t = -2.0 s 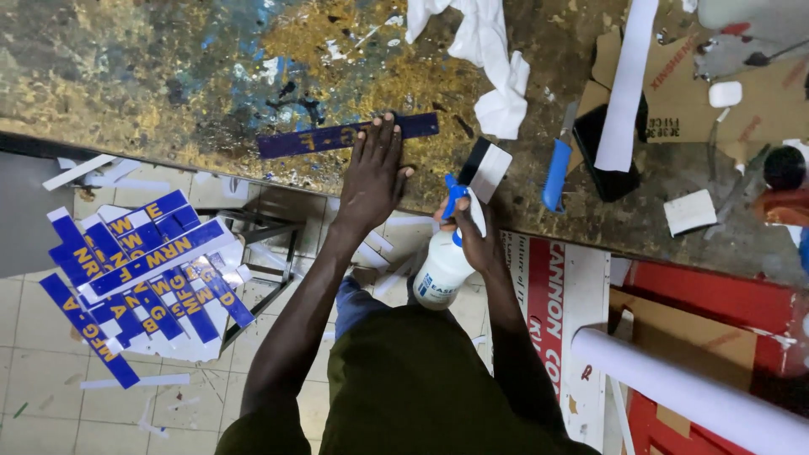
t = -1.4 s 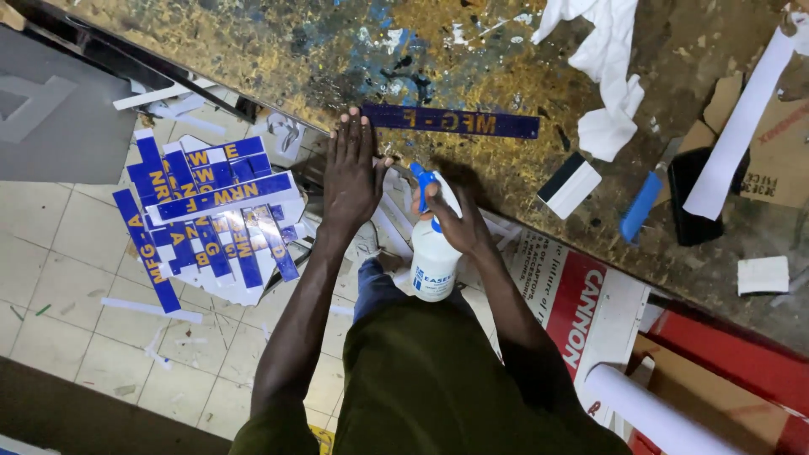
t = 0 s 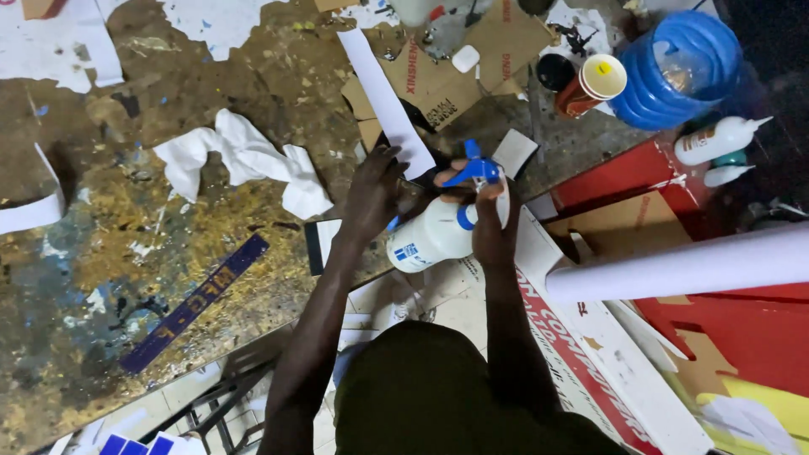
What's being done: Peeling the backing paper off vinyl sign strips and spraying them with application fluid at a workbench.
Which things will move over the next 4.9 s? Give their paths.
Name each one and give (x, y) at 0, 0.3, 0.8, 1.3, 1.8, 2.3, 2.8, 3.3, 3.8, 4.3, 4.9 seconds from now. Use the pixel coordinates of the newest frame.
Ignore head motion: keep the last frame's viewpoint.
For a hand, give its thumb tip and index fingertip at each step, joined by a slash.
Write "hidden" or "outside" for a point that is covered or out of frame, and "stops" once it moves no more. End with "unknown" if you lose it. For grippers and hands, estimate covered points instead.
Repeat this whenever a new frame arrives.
white spray bottle with blue trigger: (440, 230) (465, 230) (448, 233) (458, 239) (444, 241) (391, 268) (312, 284) (281, 253) (259, 268) (272, 270) (272, 270)
white vinyl strip: (386, 104) (386, 104) (385, 102) (380, 97) (360, 145) (295, 173) (180, 290) (184, 321) (222, 324) (257, 388) outside
left hand: (401, 185)/(407, 165) (407, 179)/(412, 169) (415, 183)/(421, 163) (410, 174)/(419, 160) (325, 142)/(330, 144) (240, 190)/(253, 181) (92, 301)/(108, 293) (105, 324)/(122, 320) (164, 334)/(184, 328) (248, 396)/(236, 391) outside
right hand: (454, 189)/(465, 168) (477, 196)/(487, 173) (455, 200)/(450, 175) (491, 196)/(458, 177) (450, 196)/(441, 177) (387, 224)/(367, 201) (295, 237)/(284, 219) (282, 221)/(276, 204) (260, 305)/(255, 213) (256, 381)/(252, 380) outside

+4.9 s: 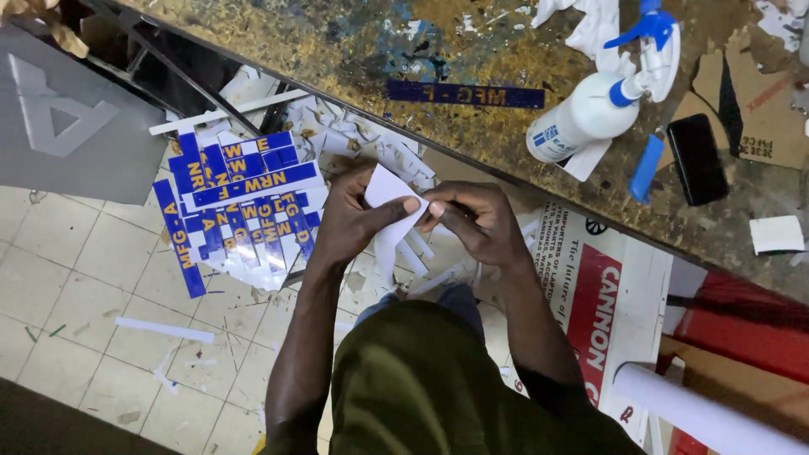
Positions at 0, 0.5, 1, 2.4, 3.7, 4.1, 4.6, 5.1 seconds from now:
white spray bottle with blue trigger: (592, 111) (592, 111) (592, 111) (592, 111) (592, 111) (592, 111) (600, 134) (515, 248)
white vinyl strip: (393, 212) (372, 205) (355, 201) (386, 167) (339, 155) (401, 149) (446, 135) (507, 64)
white backing paper strip: hidden hidden hidden (420, 173) (543, 227) hidden hidden hidden
left hand: (415, 201)/(405, 195) (398, 205)/(394, 186) (386, 205)/(380, 181) (359, 155)/(365, 161) (325, 160)/(322, 176) (381, 132)/(378, 138) (401, 75)/(403, 97) (455, 37)/(454, 52)
right hand: (433, 202)/(416, 203) (417, 206)/(393, 203) (393, 205)/(376, 206) (440, 186)/(435, 195) (616, 237)/(604, 240) (589, 94)/(674, 35) (647, 92)/(611, 48) (554, 238)/(538, 202)

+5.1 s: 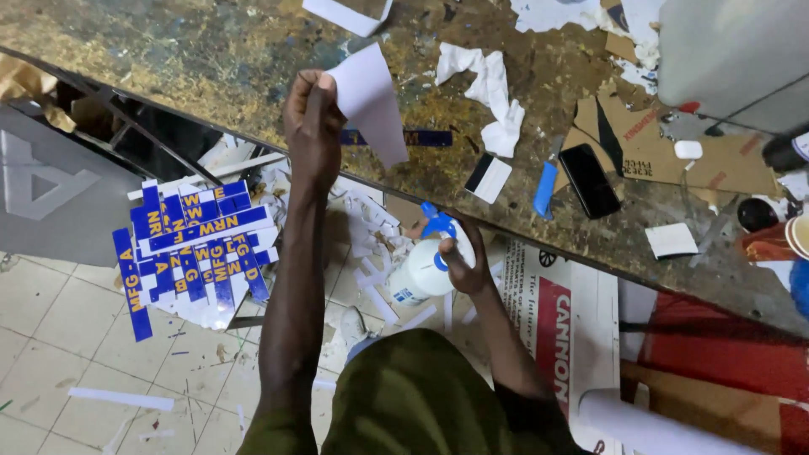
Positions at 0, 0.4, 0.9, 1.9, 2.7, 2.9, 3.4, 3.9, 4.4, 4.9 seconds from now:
white spray bottle with blue trigger: (426, 263) (416, 271) (426, 285) (487, 175) (489, 79) stops
white vinyl strip: (374, 104) (391, 128) (369, 86) (381, 94) (436, 32) (442, 31) (368, 64) (329, 108) (339, 104) (376, 128)
left hand: (328, 86)/(332, 97) (354, 96)/(358, 103) (329, 71)/(334, 76) (343, 41)/(342, 53) (400, 5)/(402, 15) (402, 0)/(403, 11) (317, 40)/(321, 48) (255, 99)/(258, 92) (252, 85)/(252, 78) (303, 116)/(296, 123)
right hand: (444, 244)/(435, 218) (437, 250)/(418, 236) (415, 250)/(415, 249) (549, 134)/(543, 119) (485, 105)/(546, 69) (463, 150)/(496, 123) (419, 150)/(433, 132) (422, 128)/(419, 126) (419, 130)/(421, 128) (447, 131)/(450, 131)

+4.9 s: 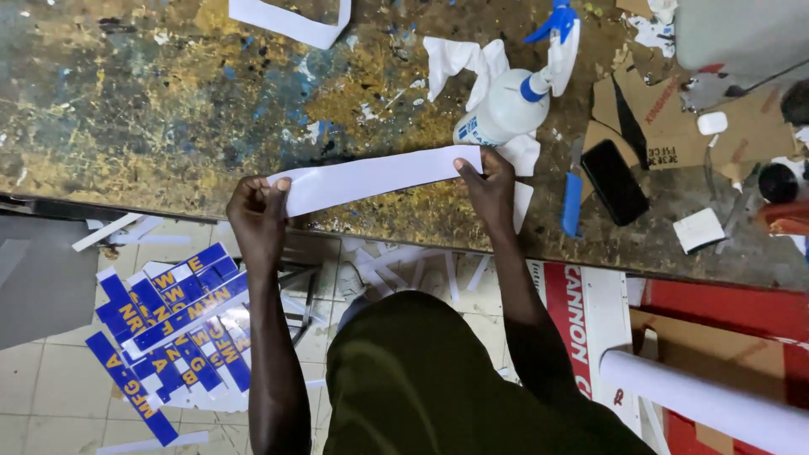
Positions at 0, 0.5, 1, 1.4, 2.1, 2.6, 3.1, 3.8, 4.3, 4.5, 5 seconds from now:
white squeegee with black felt edge: (520, 206) (520, 206) (520, 206) (520, 206) (520, 206) (520, 206) (511, 205) (375, 185) (481, 170) (392, 179) (474, 161)
left hand: (284, 184)/(277, 193) (290, 181)/(284, 186) (298, 189)/(289, 198) (302, 189)/(292, 200) (404, 205)/(384, 173) (427, 215)/(418, 179) (388, 214)/(372, 183) (365, 219)/(360, 187) (368, 216)/(356, 184) stops
right hand: (459, 161)/(461, 157) (463, 133)/(464, 148) (459, 166)/(465, 167) (460, 169)/(466, 169) (460, 165)/(474, 143) (488, 207)/(532, 171) (512, 197)/(552, 173) (364, 188)/(379, 171) (463, 167)/(491, 153) (389, 189)/(407, 175) (457, 169)/(481, 153)

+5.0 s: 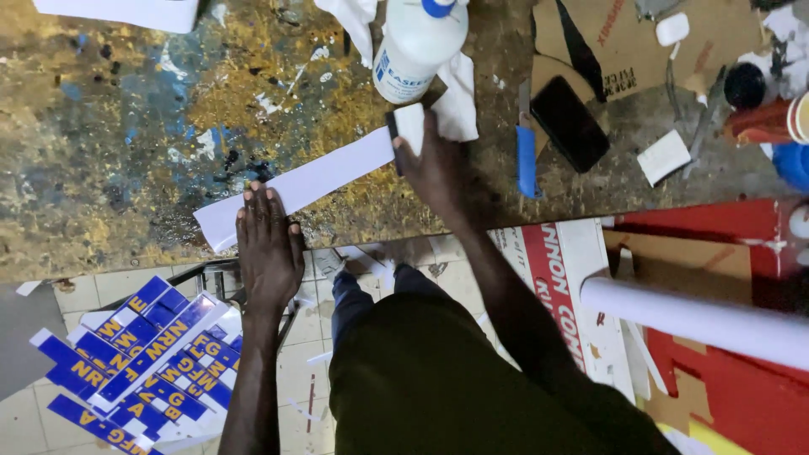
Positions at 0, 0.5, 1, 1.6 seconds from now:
white vinyl strip: (303, 183) (310, 190) (320, 192) (320, 192)
white squeegee with black felt edge: (406, 134) (438, 147) (450, 155) (450, 155)
black smartphone: (569, 124) (569, 124) (568, 124) (558, 103)
left hand: (297, 224)/(272, 190) (293, 220)/(268, 190) (440, 173)/(436, 149) (425, 194)/(418, 169)
right hand: (388, 147)/(412, 121) (428, 151)/(452, 120) (523, 129)/(561, 85) (534, 121)/(566, 76)

